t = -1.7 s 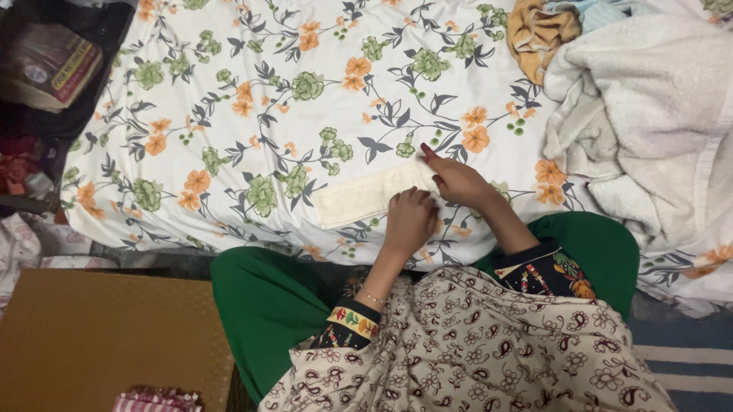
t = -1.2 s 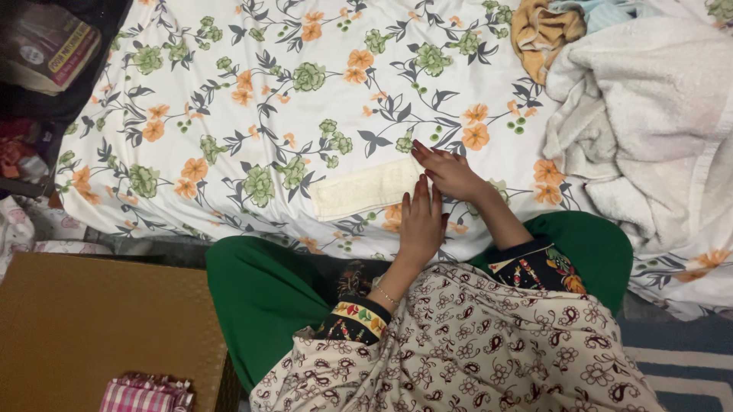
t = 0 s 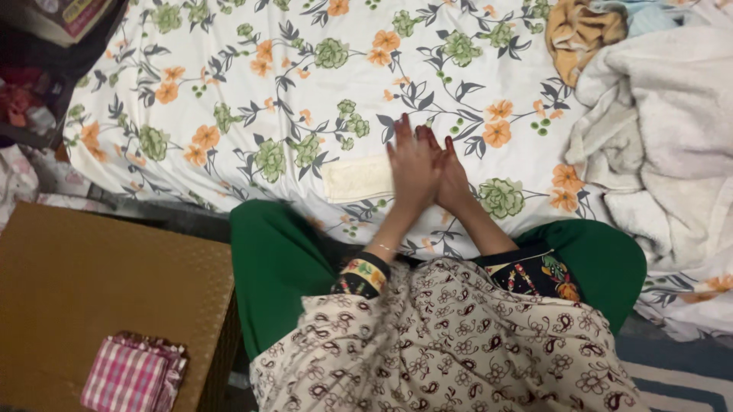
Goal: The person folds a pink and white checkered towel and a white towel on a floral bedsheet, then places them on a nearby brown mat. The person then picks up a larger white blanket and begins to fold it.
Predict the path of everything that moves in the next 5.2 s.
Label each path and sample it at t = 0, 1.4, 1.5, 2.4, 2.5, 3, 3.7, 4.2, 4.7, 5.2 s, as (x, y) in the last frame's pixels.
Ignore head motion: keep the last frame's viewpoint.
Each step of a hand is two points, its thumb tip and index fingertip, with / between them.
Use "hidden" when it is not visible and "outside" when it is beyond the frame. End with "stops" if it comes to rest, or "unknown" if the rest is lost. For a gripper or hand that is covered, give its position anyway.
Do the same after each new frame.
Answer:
small cream-white towel: (387, 176) (374, 177) (373, 179) (375, 179) (372, 178) (373, 178) (373, 176) (374, 177) (373, 177) (366, 179)
left hand: (446, 150)/(420, 126) (416, 173)/(418, 154) (411, 168)/(413, 148) (401, 172)/(408, 148) (401, 169)/(408, 148) (417, 160)/(408, 132) (413, 155)/(412, 146) (410, 158)/(393, 147) (414, 189)/(396, 164) (407, 215)/(398, 201)
right hand: (420, 170)/(416, 136) (420, 172)/(427, 145) (422, 169)/(427, 146) (412, 180)/(408, 161) (413, 183)/(407, 162) (396, 198)/(392, 177) (410, 192)/(398, 190) (413, 194)/(411, 144) (408, 195)/(413, 143) (399, 196)/(389, 162)

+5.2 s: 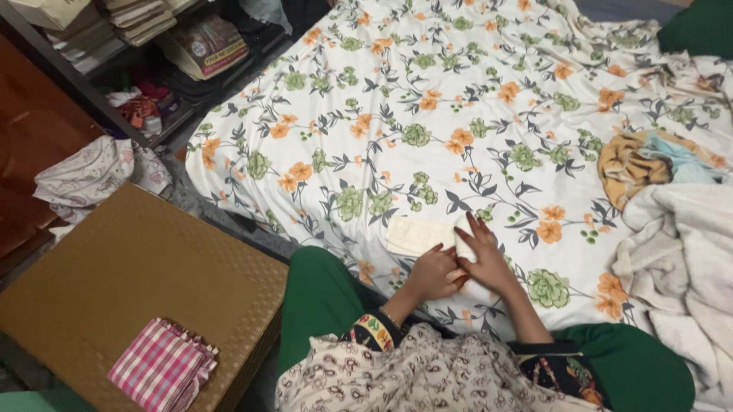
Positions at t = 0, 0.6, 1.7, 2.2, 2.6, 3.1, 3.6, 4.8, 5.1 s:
left hand: (464, 278)/(458, 263) (438, 255)/(442, 235) (409, 228)/(395, 209) (399, 218)/(389, 220) (401, 218)/(392, 215) (394, 220)/(387, 205) (386, 215)/(386, 223) (386, 239)/(385, 236) (385, 241)/(390, 233)
right hand: (458, 261)/(456, 229) (445, 257)/(447, 233) (449, 249)/(452, 222) stops

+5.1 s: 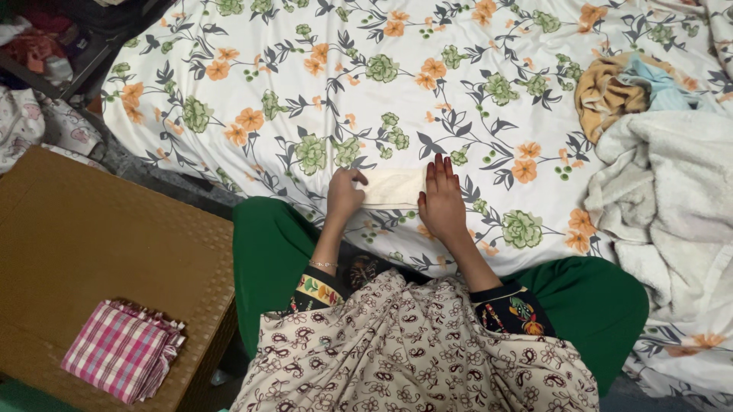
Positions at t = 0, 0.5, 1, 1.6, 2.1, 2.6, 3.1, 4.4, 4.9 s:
left hand: (357, 192)/(362, 183) (359, 194)/(365, 177) (362, 194)/(364, 175) (368, 193)/(366, 172) (367, 192)/(365, 174) (367, 194)/(363, 175) (368, 181)/(369, 163) (391, 210)/(409, 185) (410, 219)/(421, 194)
right hand: (422, 195)/(432, 164) (418, 196)/(427, 165) (407, 207)/(416, 178) (421, 208)/(419, 180) (423, 201)/(421, 185) (429, 205)/(420, 185) (422, 202)/(417, 184) (414, 213)/(417, 172) (439, 189)/(439, 163)

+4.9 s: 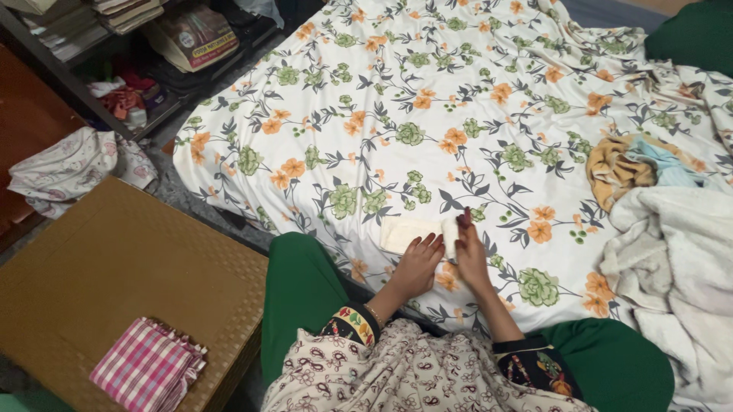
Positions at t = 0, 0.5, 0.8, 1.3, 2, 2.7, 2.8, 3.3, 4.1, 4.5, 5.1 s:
small cream-white towel: (426, 237) (432, 238) (432, 236) (421, 237) (418, 236) (418, 236) (420, 234) (416, 234) (407, 231) (400, 232) (404, 227)
left hand: (431, 268)/(443, 245) (439, 266)/(444, 251) (439, 250)/(438, 242) (427, 234)/(425, 230) (418, 240)/(418, 226) (432, 235)/(432, 220) (443, 249)/(445, 230) (441, 249)/(433, 216) (414, 234)/(404, 208) (395, 232)/(382, 210) (396, 227)/(384, 216)
right hand: (460, 243)/(461, 218) (457, 237)/(478, 218) (451, 237)/(464, 225) (437, 236)/(450, 217) (432, 240)/(419, 216) (395, 252)/(398, 225) (396, 250)/(401, 223) (385, 259)/(378, 240) (432, 237)/(430, 239) (400, 228)/(408, 239) (401, 226)/(410, 222)

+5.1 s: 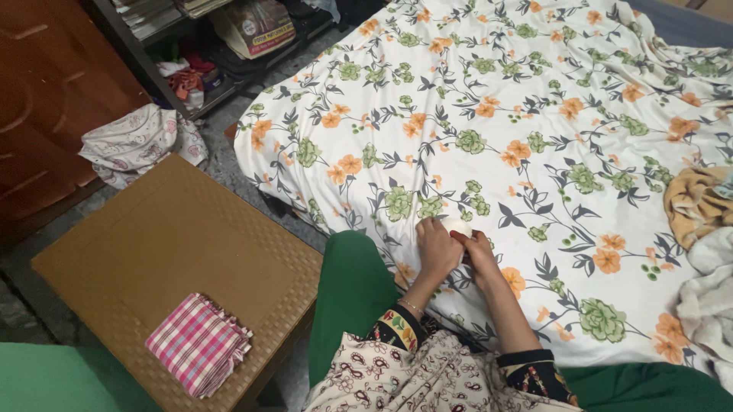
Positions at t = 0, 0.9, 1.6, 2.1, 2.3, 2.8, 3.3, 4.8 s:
small cream-white towel: (458, 236) (414, 205) (273, 284) (277, 281) (280, 277) (271, 294) (264, 300) (253, 305)
left hand: (451, 235)/(438, 222) (404, 199)/(380, 178) (264, 265)/(269, 266) (56, 155)/(75, 155) outside (257, 285)/(254, 280) (253, 286)/(256, 284) (249, 288)/(237, 302)
right hand: (455, 234)/(463, 231) (417, 214)/(416, 191) (262, 299)/(273, 269) (269, 289)/(283, 261) (270, 287)/(288, 258) (266, 302)/(286, 262) (261, 318)/(268, 273) (275, 318)/(270, 294)

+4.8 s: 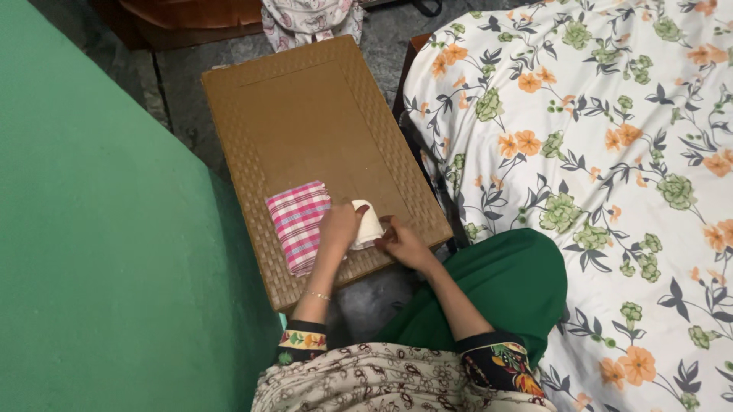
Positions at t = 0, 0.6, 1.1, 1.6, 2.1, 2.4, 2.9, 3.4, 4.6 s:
small cream-white towel: (364, 224) (360, 221) (361, 225) (358, 222) (353, 214) (351, 216) (360, 220) stops
left hand: (367, 206)/(348, 211) (361, 205)/(345, 199) (357, 220)/(354, 199) (346, 216)/(348, 191) (365, 226)/(360, 206) (375, 231)/(376, 210) (559, 266)/(550, 218) outside outside
right hand: (375, 245)/(378, 221) (381, 239)/(381, 218) (371, 252)/(363, 224) (376, 253)/(362, 226) (377, 241)/(372, 221) (382, 238)/(378, 217) (528, 144)/(530, 137) outside outside

